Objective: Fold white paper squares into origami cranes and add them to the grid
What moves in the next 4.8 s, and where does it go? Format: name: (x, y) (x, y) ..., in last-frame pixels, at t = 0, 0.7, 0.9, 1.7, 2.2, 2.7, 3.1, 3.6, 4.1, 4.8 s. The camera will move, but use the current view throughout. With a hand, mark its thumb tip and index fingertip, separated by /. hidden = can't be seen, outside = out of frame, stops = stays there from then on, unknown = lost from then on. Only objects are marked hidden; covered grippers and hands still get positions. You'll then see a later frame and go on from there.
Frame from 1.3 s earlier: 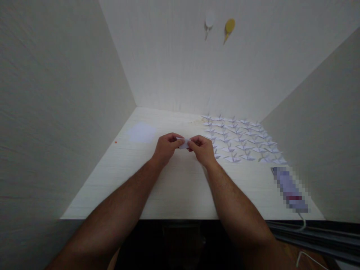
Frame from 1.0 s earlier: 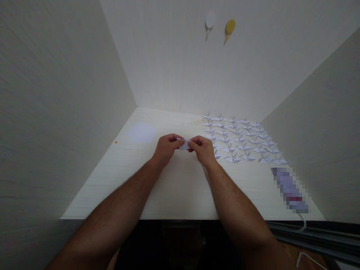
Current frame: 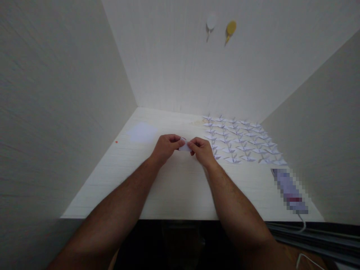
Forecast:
partly folded white paper: (184, 146) (184, 147) (183, 148) (183, 149) (183, 150) (183, 149) (183, 153) (181, 156) (182, 151) (182, 150)
left hand: (187, 142)/(185, 142) (186, 140)/(182, 143) (185, 140)/(181, 144) (186, 141)/(182, 145) (186, 142)/(183, 145) (185, 141)/(183, 145) (186, 145)/(184, 147) (185, 149)/(181, 150) (184, 144)/(180, 145) (182, 144)/(178, 146)
right hand: (187, 143)/(190, 148) (187, 143)/(189, 149) (186, 144)/(189, 149) (186, 145)/(188, 150) (184, 144)/(188, 151) (185, 146)/(188, 151) (184, 147)/(187, 152) (183, 150)/(185, 156) (185, 145)/(187, 150) (186, 145)/(188, 150)

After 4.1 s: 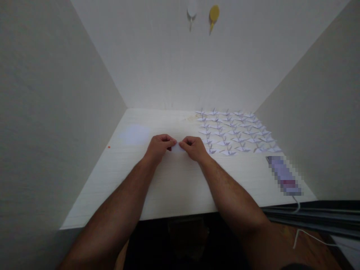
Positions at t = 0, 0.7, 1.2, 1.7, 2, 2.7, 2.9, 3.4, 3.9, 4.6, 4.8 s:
partly folded white paper: (177, 149) (176, 149) (178, 146) (177, 144) (177, 147) (174, 141) (175, 142) (176, 142) (178, 143) (177, 139) (177, 140)
left hand: (178, 142)/(174, 144) (176, 143)/(172, 145) (176, 140)/(172, 142) (176, 139)/(172, 142) (177, 141)/(175, 141) (176, 140)/(176, 135) (176, 141)/(176, 136) (178, 143)/(176, 139) (181, 146)/(178, 142) (179, 142)/(175, 135) (181, 142)/(177, 137)
right hand: (179, 143)/(182, 148) (180, 143)/(183, 148) (182, 140)/(185, 145) (180, 141)/(184, 146) (180, 144)/(183, 147) (180, 145)/(179, 141) (179, 150)/(177, 144) (179, 145)/(180, 146) (180, 143)/(182, 146) (180, 141)/(183, 140) (179, 140)/(183, 143)

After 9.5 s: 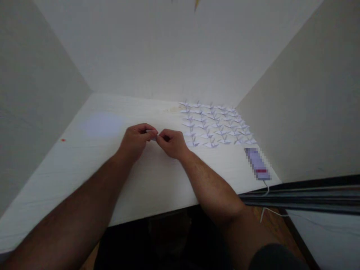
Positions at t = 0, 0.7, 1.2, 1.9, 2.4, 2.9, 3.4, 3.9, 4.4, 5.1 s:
right hand: (156, 137)/(159, 142) (154, 135)/(159, 142) (156, 139)/(157, 143) (158, 134)/(160, 134) (161, 136)/(162, 133) (162, 135)/(162, 133) (164, 135)/(163, 133) (162, 134)/(163, 132) (159, 134)/(159, 136) (163, 130)/(164, 134)

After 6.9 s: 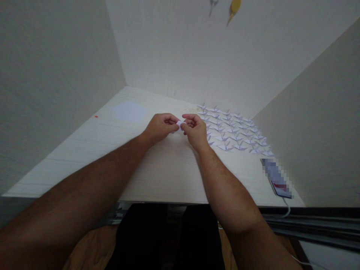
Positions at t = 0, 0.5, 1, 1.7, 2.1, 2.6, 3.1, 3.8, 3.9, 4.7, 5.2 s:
left hand: (180, 129)/(179, 123) (177, 124)/(177, 122) (178, 125)/(176, 121) (179, 122)/(178, 120) (179, 125)/(179, 117) (179, 123)/(179, 120) (179, 121)/(177, 118) (179, 120)/(176, 117) (179, 120)/(176, 118) (183, 129)/(182, 120) (181, 128)/(182, 120)
right hand: (181, 124)/(183, 116) (180, 124)/(181, 123) (180, 126)/(181, 123) (180, 123)/(183, 124) (180, 123)/(182, 123) (181, 124)/(183, 123) (178, 123)/(181, 122) (178, 125)/(178, 125) stops

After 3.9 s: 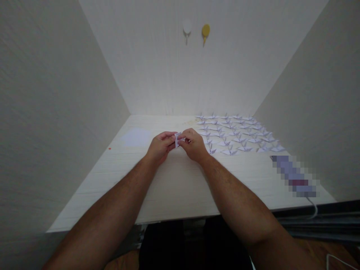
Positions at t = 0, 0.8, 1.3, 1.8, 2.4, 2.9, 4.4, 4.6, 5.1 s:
left hand: (178, 137)/(176, 134) (183, 144)/(182, 135) (181, 143)/(182, 135) (181, 146)/(180, 138) (182, 143)/(179, 136) (179, 139)/(175, 134) (182, 142)/(181, 135) stops
right hand: (179, 141)/(177, 140) (178, 141)/(179, 141) (179, 141)/(179, 141) (182, 142)/(182, 142) (186, 139)/(184, 136) (177, 144)/(180, 140) (184, 137)/(181, 139) stops

